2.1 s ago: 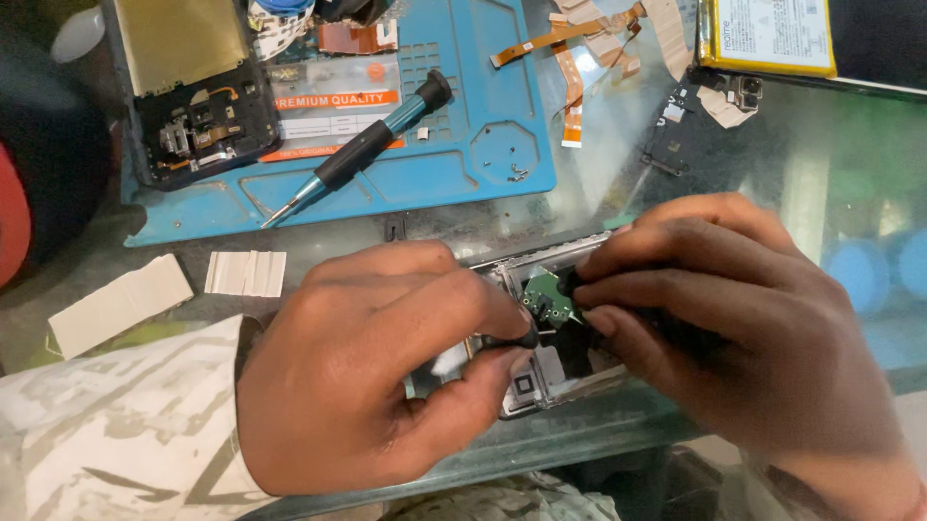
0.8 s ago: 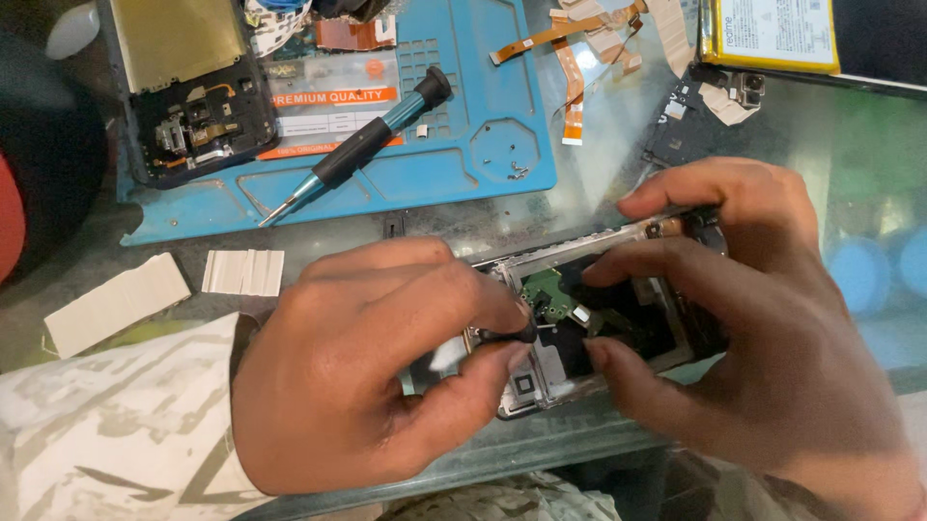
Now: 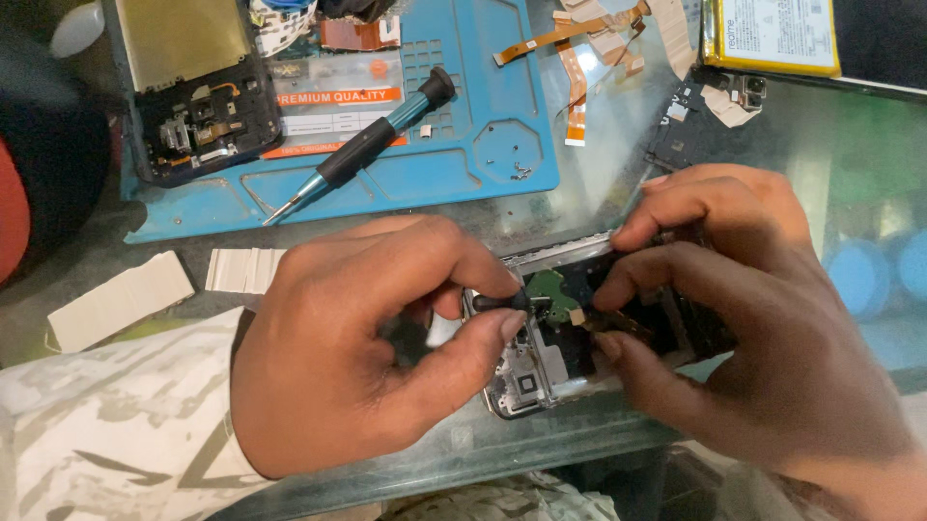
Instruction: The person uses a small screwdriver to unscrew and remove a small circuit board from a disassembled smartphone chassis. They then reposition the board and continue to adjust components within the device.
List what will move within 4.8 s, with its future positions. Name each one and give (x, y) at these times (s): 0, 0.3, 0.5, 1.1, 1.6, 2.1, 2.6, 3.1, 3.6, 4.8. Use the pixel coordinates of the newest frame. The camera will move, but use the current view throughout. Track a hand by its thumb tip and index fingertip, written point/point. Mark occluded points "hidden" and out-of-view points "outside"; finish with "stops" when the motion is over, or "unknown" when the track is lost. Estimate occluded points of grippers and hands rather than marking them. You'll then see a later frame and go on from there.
small green circuit board: (574, 310) (575, 310) (576, 317) (577, 319) (581, 323) (591, 325) (584, 325) (589, 329) stops
small black-handled precision tool: (485, 304) (485, 304) (484, 304) (489, 310) (491, 314) (505, 347) (487, 332) (489, 333) (565, 354) hidden
left hand: (502, 327)/(493, 299) (503, 332)/(492, 300) (502, 330)/(493, 301) (505, 337)/(499, 301) (502, 344)/(505, 306) (508, 374)/(516, 341) (508, 357)/(518, 318) (513, 367)/(523, 327) (507, 407)/(545, 349) (506, 388)/(526, 330)
right hand: (608, 356)/(615, 303) (610, 353)/(616, 299) (614, 349)/(616, 299) (605, 361)/(605, 299) (610, 354)/(620, 310) (619, 330)/(627, 273) (619, 334)/(636, 267) (616, 344)/(630, 268) (606, 349)/(608, 284) (606, 346)/(627, 306)

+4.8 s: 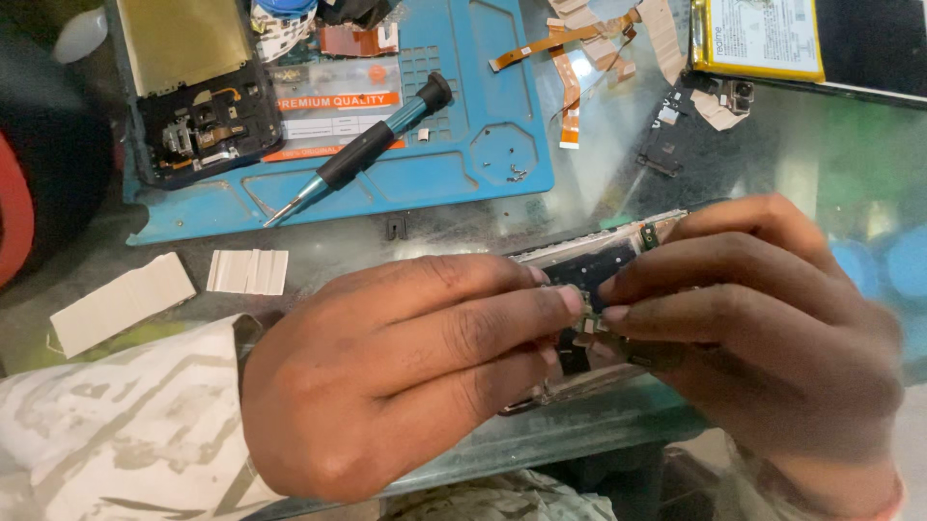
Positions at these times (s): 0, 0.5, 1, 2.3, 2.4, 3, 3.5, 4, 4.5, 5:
small green circuit board: (597, 327) (612, 336) (599, 335) (586, 315) (583, 311) (609, 322) (610, 332) (601, 335) (597, 316) (578, 314)
small black-handled precision tool: hidden hidden hidden hidden hidden hidden hidden hidden (472, 352) (499, 308)
left hand: (511, 391)/(531, 333) (508, 380)/(526, 325) (489, 396)/(534, 323) (498, 397)/(532, 330) (499, 387)/(524, 316) (509, 365)/(501, 318) (525, 364)/(509, 321) (492, 405)/(530, 326) (502, 360)/(524, 329) (506, 333)/(516, 291)
right hand: (608, 347)/(630, 306) (609, 345)/(630, 279) (601, 358)/(603, 297) (618, 345)/(611, 292) (625, 342)/(617, 284) (601, 349)/(620, 266) (603, 355)/(624, 280) (596, 351)/(611, 305) (610, 352)/(621, 264) (589, 358)/(588, 271)

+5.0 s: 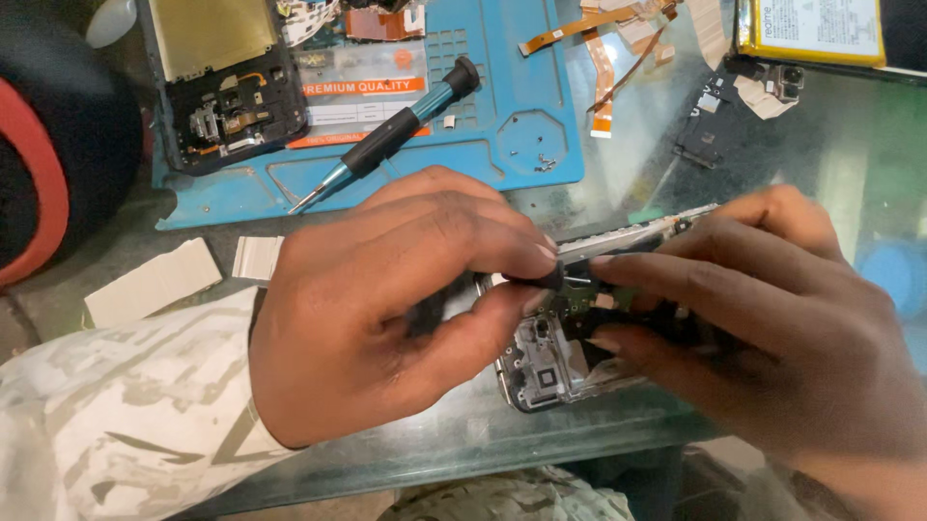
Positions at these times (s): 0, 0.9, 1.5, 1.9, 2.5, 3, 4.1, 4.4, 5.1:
small green circuit board: (597, 295) (570, 310) (587, 302) (581, 313) (570, 312) (579, 319) stops
small black-handled precision tool: (519, 279) (502, 322) (497, 304) (506, 306) (504, 315) (508, 311) (507, 320) (509, 314) (508, 308)
left hand: (525, 304)/(535, 261) (511, 345)/(506, 320) (511, 329)/(515, 301) (506, 329)/(521, 298) (516, 339)/(498, 321) (524, 341)/(503, 316) (523, 343)/(504, 323) (521, 337)/(502, 318) (526, 330)/(500, 312)
right hand: (607, 340)/(607, 253) (617, 351)/(612, 287) (633, 332)/(638, 274) (618, 357)/(626, 279) (612, 345)/(613, 283) (625, 348)/(622, 302) (624, 350)/(621, 313) stops

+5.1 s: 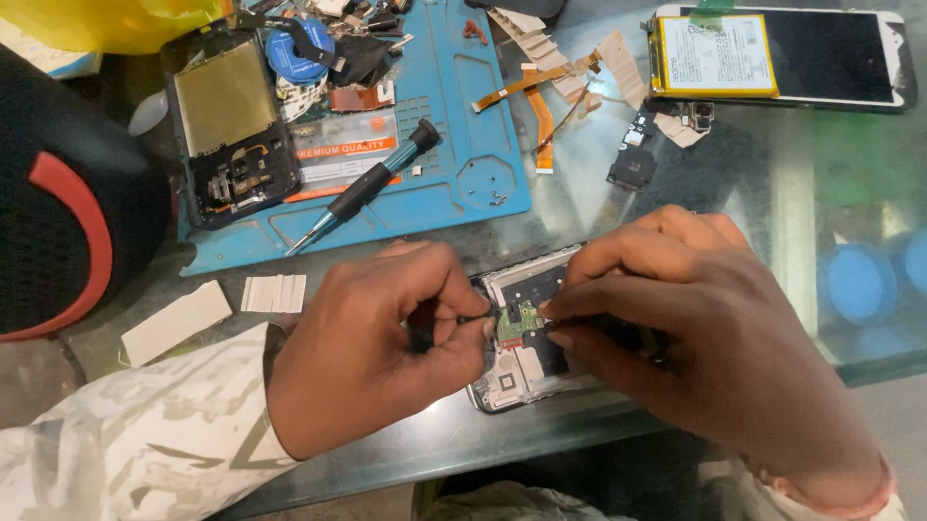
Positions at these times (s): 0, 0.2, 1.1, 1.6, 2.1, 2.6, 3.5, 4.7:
small black-handled precision tool: (463, 320) (464, 322) (463, 326) (462, 332) stops
left hand: (481, 338)/(456, 324) (478, 341)/(458, 324) (477, 347)/(459, 333) (477, 350)/(457, 337) (477, 353)/(458, 340) (477, 354)/(456, 341) stops

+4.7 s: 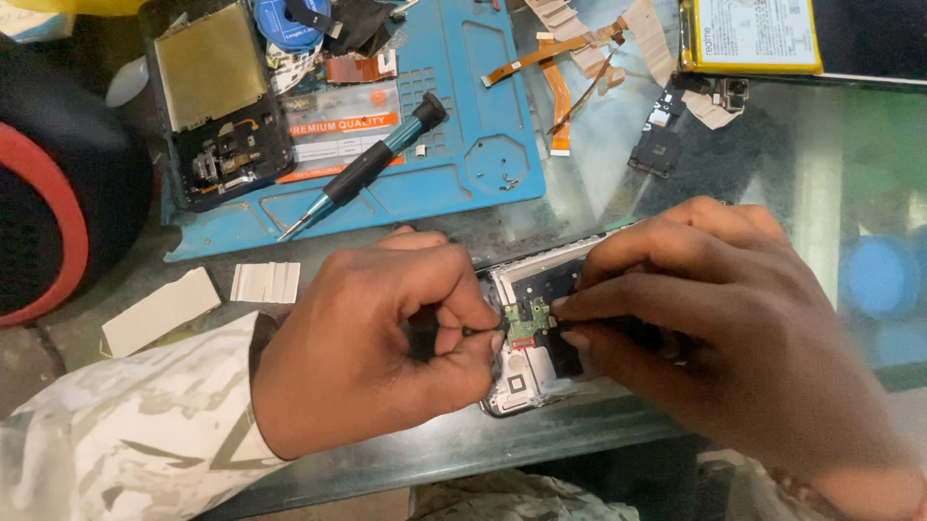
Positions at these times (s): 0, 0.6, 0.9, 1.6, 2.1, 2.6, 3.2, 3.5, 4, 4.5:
small black-handled precision tool: (468, 331) (468, 334) (468, 330) (470, 322) (471, 318) (470, 319) (428, 332) (466, 321) (475, 332) (479, 339)
left hand: (486, 356)/(466, 340) (485, 351)/(463, 337) (484, 349)/(466, 334) (483, 338)/(464, 322) (488, 341)/(469, 321) (486, 344)/(467, 325) (485, 349)/(466, 330) (483, 342)/(463, 323) (488, 355)/(462, 335) (493, 358)/(466, 346)
right hand: (583, 350)/(582, 314) (583, 352)/(583, 315) (582, 351)/(581, 311) (585, 351)/(585, 315) (588, 354)/(582, 316) (590, 355)/(579, 316) (598, 342)/(573, 303) (603, 328)/(577, 292) (623, 317)/(584, 294) (616, 319)/(583, 295)

